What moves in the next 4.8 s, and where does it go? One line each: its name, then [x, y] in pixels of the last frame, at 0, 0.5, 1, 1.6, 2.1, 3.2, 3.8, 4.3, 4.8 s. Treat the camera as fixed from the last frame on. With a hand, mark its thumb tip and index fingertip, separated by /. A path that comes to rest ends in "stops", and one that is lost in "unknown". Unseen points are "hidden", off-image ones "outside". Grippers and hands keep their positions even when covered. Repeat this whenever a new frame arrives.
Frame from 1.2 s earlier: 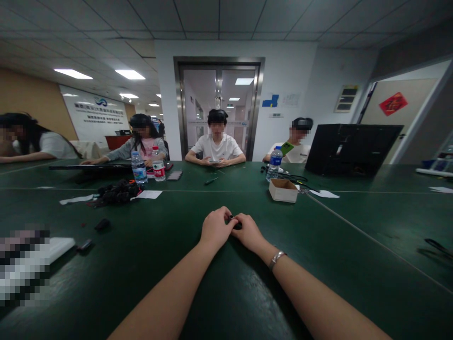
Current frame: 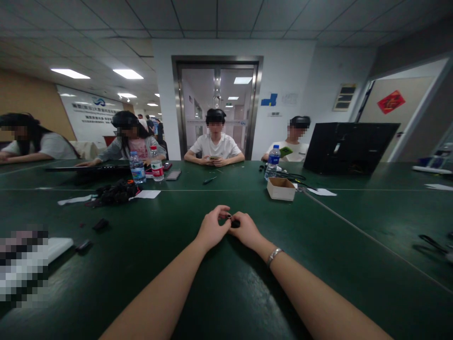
black plug adapter with metal tip: [234, 222] [234, 223] [234, 217] [233, 222] [235, 218] [311, 215] [339, 223] [367, 230] [348, 231]
left hand: [229, 221]/[230, 210] [230, 221]/[230, 212] [223, 214]/[225, 215] [223, 216]/[223, 225] [151, 215]/[148, 203] [162, 241]/[180, 231] unknown
right hand: [226, 229]/[229, 225] [226, 230]/[229, 226] [229, 223]/[228, 217] [231, 227]/[227, 220] [231, 222]/[230, 217] [311, 212]/[308, 218] unknown

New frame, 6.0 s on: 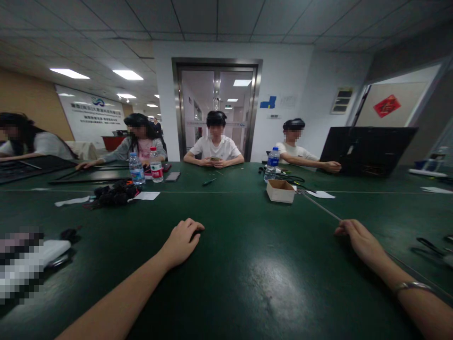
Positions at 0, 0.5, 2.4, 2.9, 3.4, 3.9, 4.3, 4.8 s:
small black plastic block: [69, 234] [69, 234] hidden hidden hidden [232, 216] stops
small dark metal-tipped connector: [59, 260] [59, 260] hidden hidden hidden [218, 212] stops
left hand: [200, 234]/[204, 230] [200, 235]/[205, 230] [91, 223]/[91, 227] [225, 225]/[225, 219] [227, 228]/[225, 217] [222, 212]/[223, 208] [228, 214]/[224, 213] [227, 213]/[224, 212]

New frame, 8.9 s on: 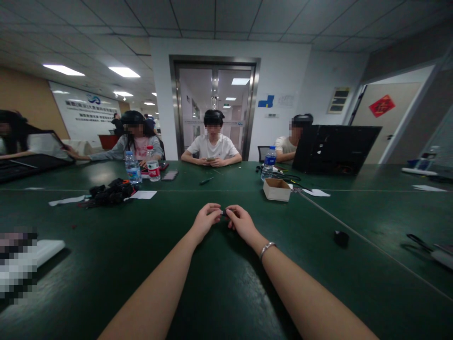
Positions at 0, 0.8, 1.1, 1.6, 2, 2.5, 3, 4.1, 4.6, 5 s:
black plug adapter with metal tip: [341, 239] [341, 239] [341, 239] [341, 239] [341, 239] [341, 239] [341, 239] [341, 239] [324, 234] [312, 231]
small dark metal-tipped connector: [220, 212] [220, 212] [216, 218] [217, 217] [219, 216] [220, 216] [217, 214] [87, 230] [85, 239] [82, 242]
left hand: [221, 210]/[220, 209] [222, 211]/[221, 213] [217, 208]/[215, 222] [217, 209]/[216, 220] [218, 210]/[216, 222] [220, 211]/[218, 217] [222, 216]/[222, 214] [93, 229]/[89, 238] [89, 239]/[86, 243] [84, 242]/[83, 248]
right hand: [226, 211]/[226, 210] [225, 212]/[224, 210] [221, 222]/[218, 216] [224, 221]/[222, 214] [225, 222]/[223, 214] [225, 221]/[223, 214] [225, 221]/[223, 214] [229, 215]/[230, 201] [336, 220]/[339, 213] [332, 227]/[330, 226]

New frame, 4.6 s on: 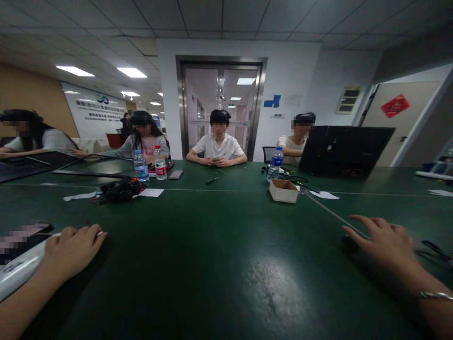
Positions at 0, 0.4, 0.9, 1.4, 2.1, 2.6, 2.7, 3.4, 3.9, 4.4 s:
black plug adapter with metal tip: [336, 237] [323, 233] [308, 229] [231, 221] [239, 217] [234, 216] [234, 215] [233, 214] stops
small dark metal-tipped connector: [100, 233] [97, 236] [94, 239] [90, 242] stops
left hand: [103, 234]/[99, 238] [98, 236]/[97, 241] [135, 232]/[141, 222] [229, 216]/[231, 210] [225, 212]/[227, 208] [228, 215]/[229, 215] [228, 213]/[228, 215] [224, 205]/[221, 221] [224, 209]/[224, 217] [221, 205]/[218, 222]
right hand: [346, 223]/[350, 217] [342, 230]/[340, 230] [305, 229]/[301, 228] [229, 223]/[224, 215] [233, 221]/[232, 216] [233, 221]/[230, 214] [234, 221]/[231, 213] [231, 219]/[228, 213] stops

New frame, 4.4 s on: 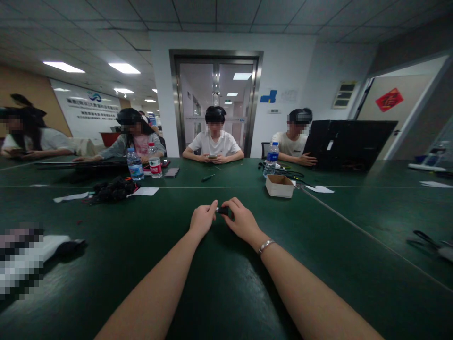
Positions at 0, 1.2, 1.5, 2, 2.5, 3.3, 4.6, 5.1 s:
left hand: [216, 202]/[214, 219] [221, 207]/[220, 209] [216, 202]/[216, 216] [221, 206]/[220, 208] [221, 211]/[221, 202] [222, 211]/[218, 202] [218, 204]/[218, 217] [217, 204]/[217, 216]

